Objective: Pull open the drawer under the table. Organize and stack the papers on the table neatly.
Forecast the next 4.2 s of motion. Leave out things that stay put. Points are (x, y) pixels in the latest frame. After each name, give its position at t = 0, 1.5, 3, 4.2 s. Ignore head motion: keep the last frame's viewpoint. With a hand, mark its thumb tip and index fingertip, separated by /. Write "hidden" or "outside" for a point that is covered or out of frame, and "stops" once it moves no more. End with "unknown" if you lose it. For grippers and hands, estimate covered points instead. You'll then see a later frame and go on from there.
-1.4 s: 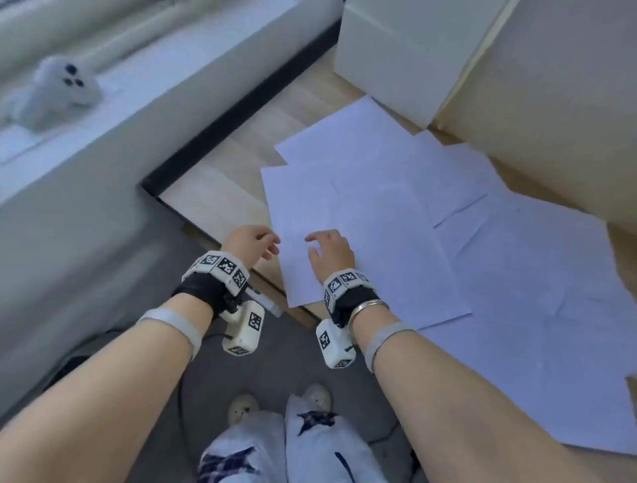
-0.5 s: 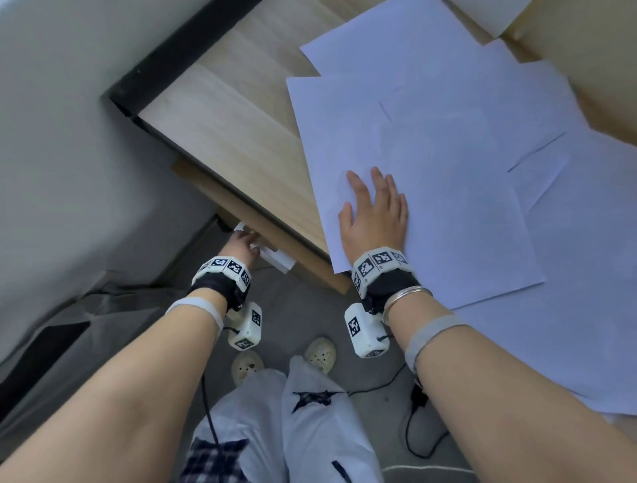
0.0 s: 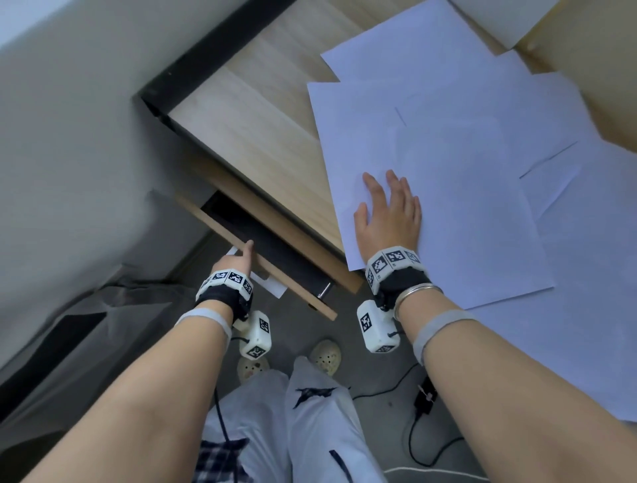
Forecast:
wood-front drawer: (261, 251) (212, 317) (339, 292) (339, 292)
stack of white paper: (468, 214) (468, 214) (438, 196) (454, 194)
left hand: (251, 241)/(247, 270) (150, 366)/(143, 353) (363, 135)/(327, 73) (399, 137)/(377, 133)
right hand: (366, 207)/(370, 176) (370, 205)/(374, 175) (484, 148)/(492, 131) (517, 171)/(546, 136)

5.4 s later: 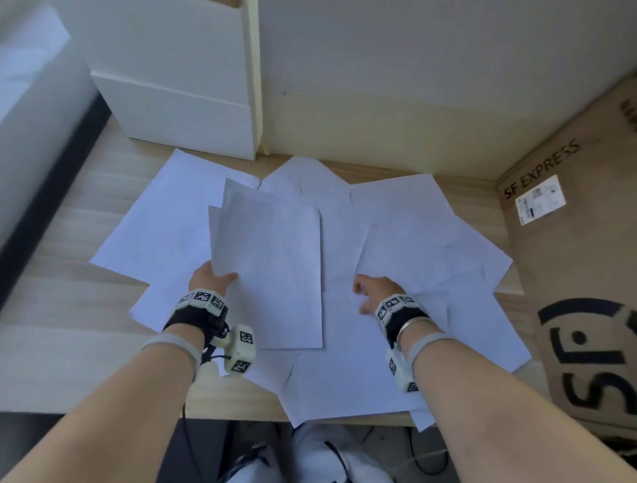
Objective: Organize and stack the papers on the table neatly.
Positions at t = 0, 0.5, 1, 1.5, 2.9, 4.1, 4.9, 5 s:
stack of white paper: (271, 269) (286, 264) (288, 268) (289, 264) (282, 271) stops
bunch of white sheets: (373, 344) (388, 307) (373, 295) (385, 292) (412, 230) hidden hidden hidden
white paper sheet: hidden hidden hidden hidden (328, 215) (350, 219) (370, 222) (367, 219)
left hand: (235, 274)/(224, 269) (251, 268)/(240, 261) (256, 268)/(246, 263) (254, 267)/(246, 261) (241, 273)/(234, 257) (248, 271)/(240, 264) (244, 273)/(234, 265) (243, 272)/(234, 265)
right hand: (364, 309)/(356, 292) (430, 286)/(437, 284) (405, 275)/(423, 257) (426, 293)/(466, 285) (456, 235)/(454, 235) (378, 239)/(374, 239) (356, 248)/(375, 256) (364, 255)/(370, 256)

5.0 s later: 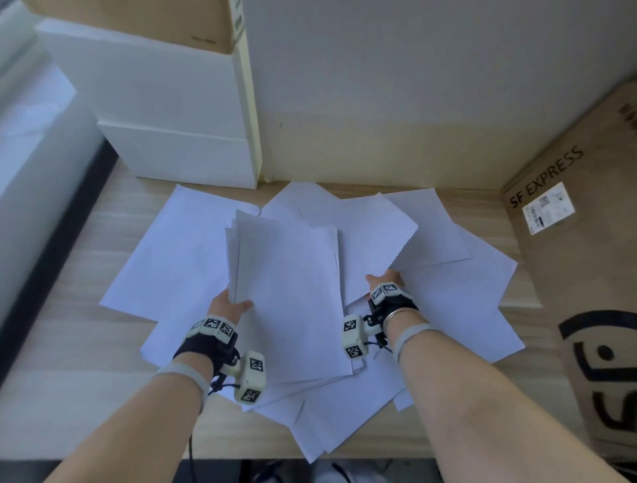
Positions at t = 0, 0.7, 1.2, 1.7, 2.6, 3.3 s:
stack of white paper: (291, 301) (287, 299) (300, 304) (320, 205) (316, 228) (298, 276)
pair of white sheets: (430, 227) (430, 227) (430, 227) (430, 227) (430, 227) (401, 219)
left hand: (250, 303)/(241, 295) (245, 295)/(237, 288) (274, 297)/(262, 290) (277, 231)/(271, 221) (276, 222)/(274, 226) (265, 270)/(256, 272)
right hand: (370, 277)/(377, 277) (429, 253)/(431, 247) (335, 290)/(352, 271) (361, 222)/(366, 211) (350, 219)/(354, 231) (371, 261)/(362, 233)

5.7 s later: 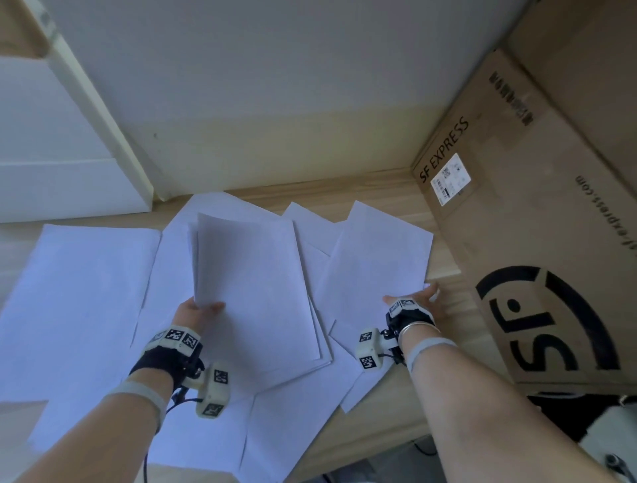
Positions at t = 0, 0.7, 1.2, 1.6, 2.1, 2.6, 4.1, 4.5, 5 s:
stack of white paper: (254, 296) (255, 300) (256, 308) (255, 308) (263, 306) (246, 302) (230, 302) (231, 303) (243, 307)
pair of white sheets: (378, 271) (373, 273) (405, 256) (368, 248) (274, 298) hidden hidden hidden hidden
bunch of white sheets: hidden hidden hidden hidden (335, 250) (335, 250) (360, 247) (331, 237) (253, 302)
left hand: (222, 305)/(216, 303) (222, 310)/(214, 308) (221, 314)/(213, 311) (220, 316)/(212, 311) (221, 313)/(207, 311) (221, 311)/(206, 314) (196, 319)/(180, 318) (198, 321)/(183, 315) (202, 312)/(185, 313)
right hand: (391, 299)/(430, 293) (395, 300)/(417, 303) (452, 288)/(448, 275) (408, 276)/(408, 265) (336, 271)/(338, 282) (296, 261)/(290, 257) (393, 249)/(403, 252) (383, 229)/(390, 224) (285, 256)/(295, 240)

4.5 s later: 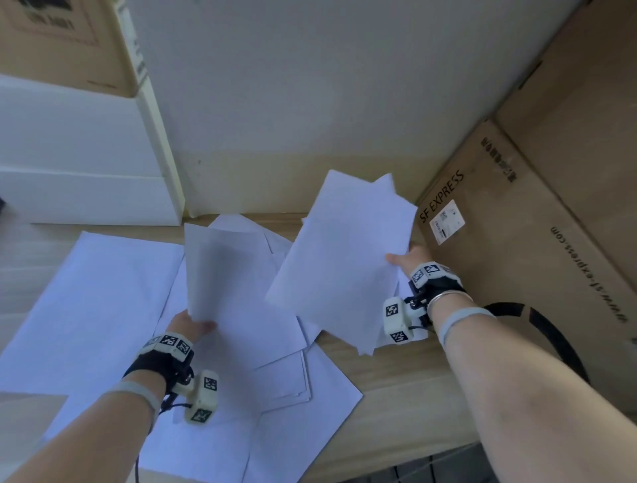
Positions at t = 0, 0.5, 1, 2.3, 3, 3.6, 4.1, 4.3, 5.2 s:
stack of white paper: (244, 314) (256, 318) (246, 321) (164, 372) (137, 380) (138, 385) (149, 371) (159, 362) (178, 355)
white paper sheet: (92, 311) (92, 311) (92, 311) (92, 311) (92, 311) (92, 311) (72, 298) (79, 299) (27, 326)
bunch of white sheets: (343, 259) (269, 311) hidden hidden hidden hidden hidden hidden hidden
bunch of white sheets: hidden hidden hidden (280, 313) (241, 317) (233, 316) (260, 310) (285, 287) (338, 237)
left hand: (214, 327)/(199, 321) (218, 319)/(201, 320) (219, 321)/(205, 321) (118, 384)/(105, 381) (89, 398)/(76, 398) (94, 404)/(80, 402) (107, 385)/(93, 385) (115, 377)/(98, 373) (140, 368)/(122, 367)
right hand: (388, 257)/(394, 254) (299, 274)/(308, 261) (296, 300)/(295, 300) (285, 335)/(316, 290) (259, 312)/(271, 306) (242, 337)/(267, 306) (300, 289)/(303, 287) (330, 271)/(334, 271) (367, 267)/(373, 270)

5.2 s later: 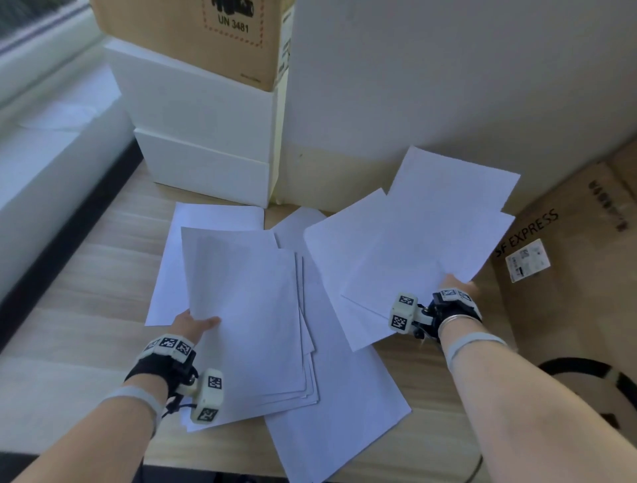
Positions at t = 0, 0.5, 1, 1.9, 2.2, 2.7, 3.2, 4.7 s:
stack of white paper: (247, 321) (252, 322) (262, 321) (304, 232) (301, 223) (302, 231) (304, 242) (263, 302)
bunch of white sheets: (413, 249) (321, 306) hidden hidden hidden hidden hidden hidden
left hand: (218, 322)/(202, 318) (230, 315)/(213, 315) (237, 316)/(220, 319) (276, 202)/(260, 184) (251, 159)/(255, 170) (270, 173)/(257, 157) (271, 240)/(264, 235) (228, 302)/(221, 298)
right hand: (438, 284)/(443, 289) (360, 307)/(362, 305) (290, 314)/(311, 299) (336, 228)/(350, 211) (328, 229)/(343, 208) (349, 188)/(357, 188) (356, 184)/(365, 181) (335, 311)/(339, 302)

